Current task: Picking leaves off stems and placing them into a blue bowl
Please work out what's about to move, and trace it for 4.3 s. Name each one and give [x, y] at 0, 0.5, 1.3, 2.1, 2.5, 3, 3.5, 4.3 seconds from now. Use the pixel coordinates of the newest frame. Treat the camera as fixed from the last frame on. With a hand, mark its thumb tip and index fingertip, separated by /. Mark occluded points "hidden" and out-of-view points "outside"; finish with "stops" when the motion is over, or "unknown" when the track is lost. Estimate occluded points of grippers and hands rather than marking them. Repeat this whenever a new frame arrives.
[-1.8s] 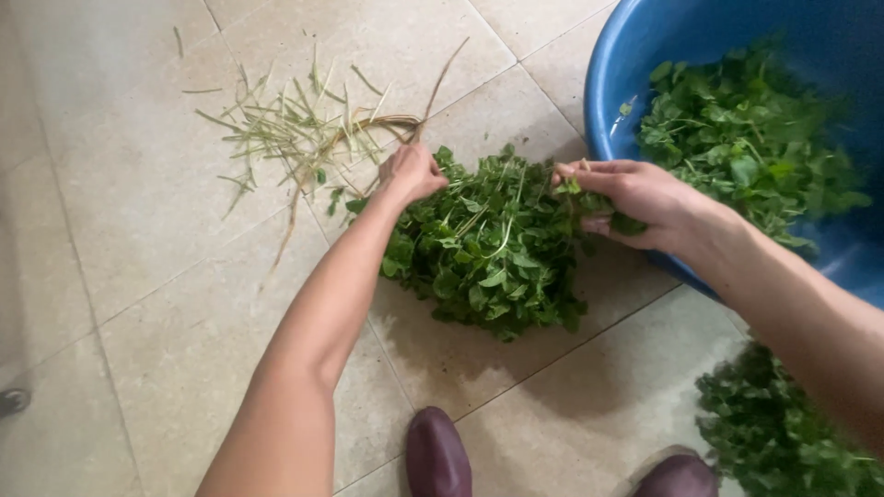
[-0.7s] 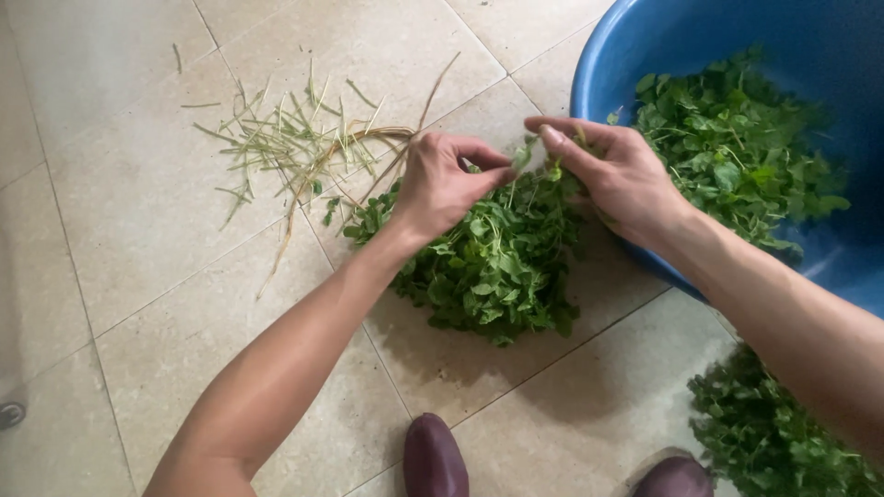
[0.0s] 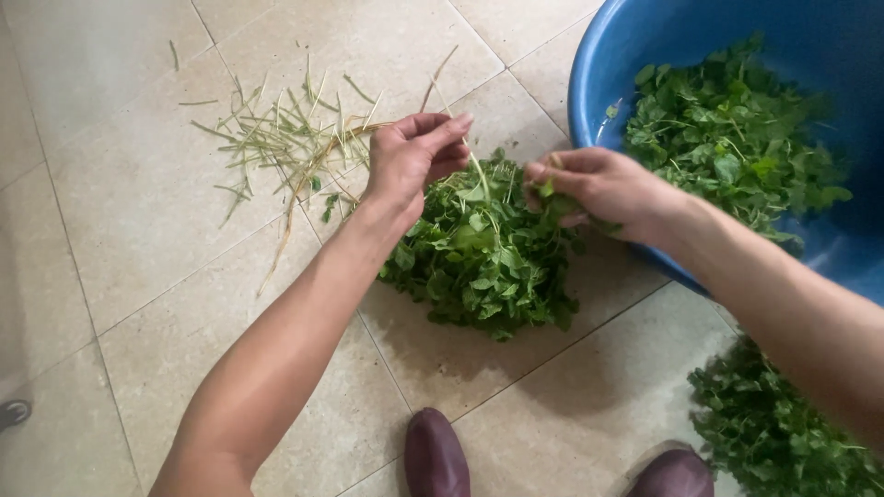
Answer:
handful of picked green leaves: [564, 204] [547, 198] [536, 180] [568, 209] [569, 203] [591, 167] [575, 194] [589, 180]
thin green herb sprig: [481, 177] [474, 131] [506, 163] hidden hidden hidden hidden hidden
long herb sprig with broad leaves: hidden hidden hidden [441, 180] [440, 171] [449, 153] [448, 157] [488, 164]
left hand: [472, 118]/[456, 123] [456, 98]/[446, 105] [496, 140]/[489, 144] [436, 191]/[436, 186] [431, 192]/[432, 179] [424, 171]/[431, 171] [418, 168]/[421, 174] [483, 191]/[476, 184]
right hand: [527, 167]/[519, 187] [531, 177]/[527, 185] [515, 168]/[512, 175] [533, 177]/[532, 188] [525, 160]/[526, 178] [568, 100]/[547, 113] [537, 189]/[542, 204] [552, 135]/[543, 149]

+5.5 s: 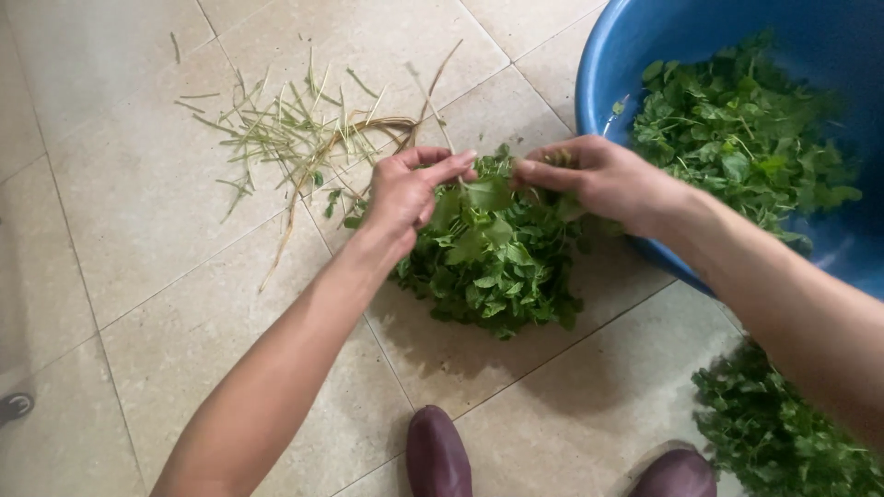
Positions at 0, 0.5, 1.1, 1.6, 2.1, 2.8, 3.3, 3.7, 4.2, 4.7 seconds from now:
handful of picked green leaves: [566, 196] [538, 183] [541, 187] [546, 186] [577, 195] [564, 190] [527, 179] [567, 201] [596, 206] [576, 186]
long herb sprig with broad leaves: [463, 177] [460, 153] [469, 157] [465, 152] [453, 140] [457, 135] [452, 139] [281, 83] hidden hidden
left hand: [470, 154]/[452, 157] [462, 127]/[447, 141] [465, 122]/[453, 138] [458, 116]/[447, 127] [449, 107]/[437, 121] [446, 104]/[442, 119] [479, 140]/[469, 155] [315, 87]/[321, 93] [393, 174]/[405, 182] [452, 154]/[441, 138]
right hand: [522, 175]/[519, 194] [485, 187]/[487, 173] [506, 200]/[504, 192] [501, 197]/[496, 190] [529, 160]/[530, 170] [523, 164]/[530, 182] [487, 176]/[489, 178] [550, 162]/[532, 171] [575, 162]/[564, 175] [516, 142]/[517, 144]

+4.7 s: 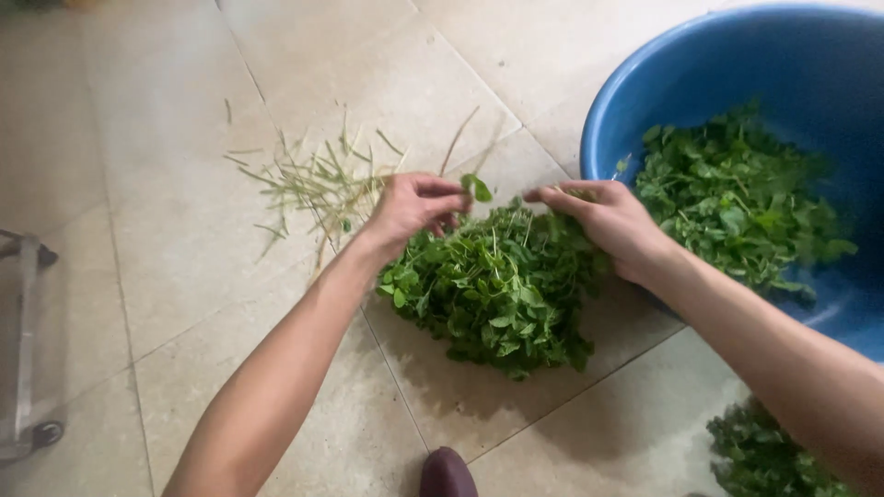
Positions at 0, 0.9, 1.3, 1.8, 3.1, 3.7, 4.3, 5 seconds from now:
handful of picked green leaves: [577, 235] [601, 212] [622, 233] [596, 209] [582, 226] [712, 210] [685, 210] [620, 197]
slender green herb sprig: [474, 182] [550, 188] [581, 203] [543, 195] [553, 176] hidden hidden hidden
long leafy herb sprig: hidden hidden hidden hidden hidden hidden [442, 219] [581, 213]
left hand: [471, 206]/[461, 193] [565, 171]/[544, 164] [590, 165]/[576, 151] [545, 159]/[532, 149] [539, 140]/[538, 144] [427, 214]/[428, 211] [453, 212]/[450, 218] [558, 147]/[555, 151]
right hand: [526, 198]/[526, 199] [548, 219]/[557, 238] [579, 203]/[578, 221] [570, 161]/[571, 187] [560, 195]/[546, 200] [689, 176]/[681, 183] [669, 170]/[654, 186] [558, 183]/[560, 202]

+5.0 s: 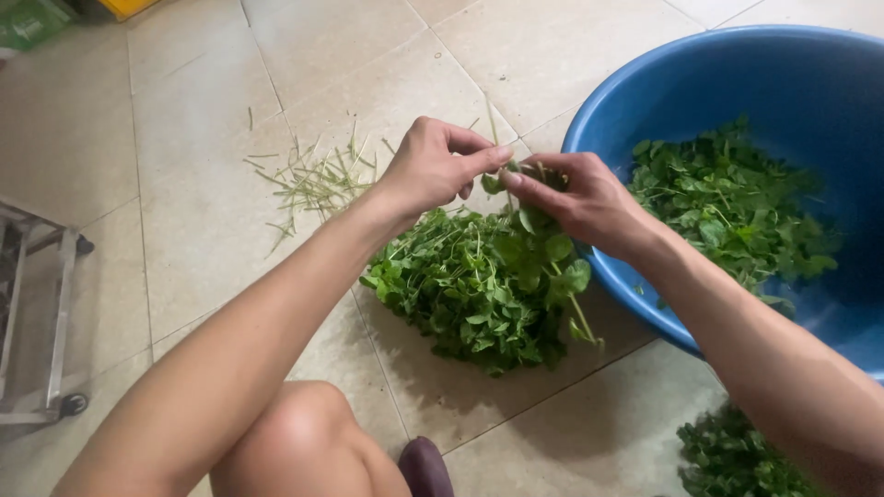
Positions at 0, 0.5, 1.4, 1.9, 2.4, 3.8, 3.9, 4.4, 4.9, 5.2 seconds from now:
handful of picked green leaves: [552, 200] [544, 198] [544, 197] [535, 214] [549, 221] [571, 221] [573, 222] [559, 235] [570, 241] [542, 248]
long leafy herb sprig: [522, 214] [503, 193] [476, 180] [469, 169] [464, 155] hidden hidden hidden hidden hidden
long herb sprig with leafy tip: hidden hidden hidden hidden hidden [493, 324] [497, 311] [526, 272] [494, 227] [499, 213]
left hand: [503, 156]/[503, 159] [499, 156]/[494, 144] [447, 114]/[445, 115] [421, 107]/[417, 109] [420, 93]/[422, 95] [500, 317]/[493, 316] [501, 306]/[498, 306] [518, 259]/[522, 255] [497, 218]/[494, 214] [503, 195]/[502, 192]
right hand: [497, 187]/[503, 204] [513, 174]/[516, 192] [533, 155]/[529, 178] [497, 214]/[488, 213] [536, 172]/[527, 196] [573, 187]/[568, 186] [572, 189]/[567, 191] [525, 205]/[526, 216] [558, 204]/[547, 227] [498, 225]/[498, 228]

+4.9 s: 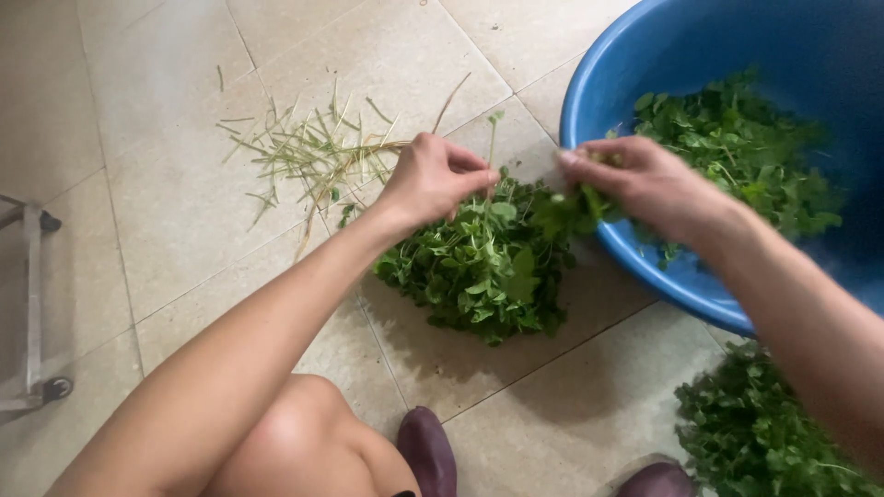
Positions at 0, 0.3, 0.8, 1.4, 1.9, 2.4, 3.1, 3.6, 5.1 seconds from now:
handful of picked green leaves: [577, 204] [545, 212] [552, 203] [543, 195] [563, 206] [551, 205] [554, 187] [591, 159] hidden
long herb sprig with leafy tip: [492, 191] [498, 175] [493, 162] [501, 163] [463, 134] [463, 114] [466, 109] [412, 93] hidden
left hand: [496, 180]/[491, 176] [503, 155]/[501, 152] [495, 147]/[486, 141] [501, 142]/[496, 141] [459, 96]/[451, 100] [453, 77]/[445, 78] [455, 84]/[451, 82] [402, 48]/[406, 44] [456, 172]/[446, 173]
right hand: [565, 163]/[551, 189] [498, 189]/[497, 192] [505, 169]/[507, 183] [506, 175]/[503, 175] [548, 177]/[531, 186] [519, 182]/[504, 182] [524, 153]/[504, 143] [595, 123]/[582, 135] [616, 196]/[609, 189]

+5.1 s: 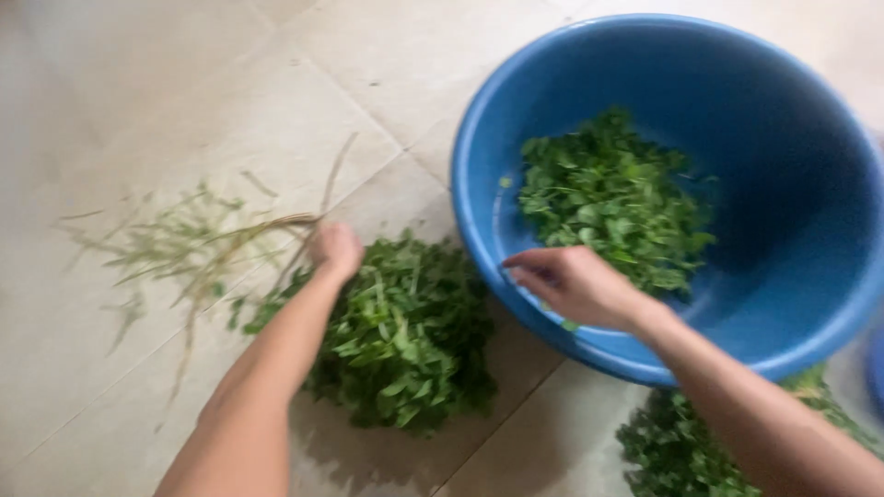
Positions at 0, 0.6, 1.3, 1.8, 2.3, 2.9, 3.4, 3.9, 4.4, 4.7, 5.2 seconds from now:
short green herb sprig: hidden [363, 204] [418, 264] [368, 260] [375, 250] [176, 217] hidden hidden hidden hidden hidden
pale-stemmed leafy herb sprig: hidden hidden hidden hidden hidden hidden [303, 295] [363, 284] [367, 291] [361, 290] [393, 273]
small pinch of green leaves: hidden hidden hidden hidden hidden [459, 267] [484, 299] [494, 306] [492, 301] hidden hidden
left hand: [356, 243]/[346, 244] [369, 196]/[364, 194] [418, 280]/[428, 270] [376, 253]/[365, 245] [382, 235]/[371, 229] [209, 229]/[193, 216] [303, 295]/[306, 290] [358, 299]/[351, 286] [375, 292]/[367, 275] [357, 292]/[357, 289] [389, 310]/[385, 286]
right hand: [515, 273]/[507, 261] [510, 258]/[506, 248] [413, 240]/[421, 262] [469, 258]/[451, 266] [394, 275]/[393, 304] [462, 241]/[458, 254] [463, 262]/[454, 274] [464, 268]/[453, 275] [457, 277]/[451, 288] [451, 294]/[446, 303] [443, 262]/[429, 270]

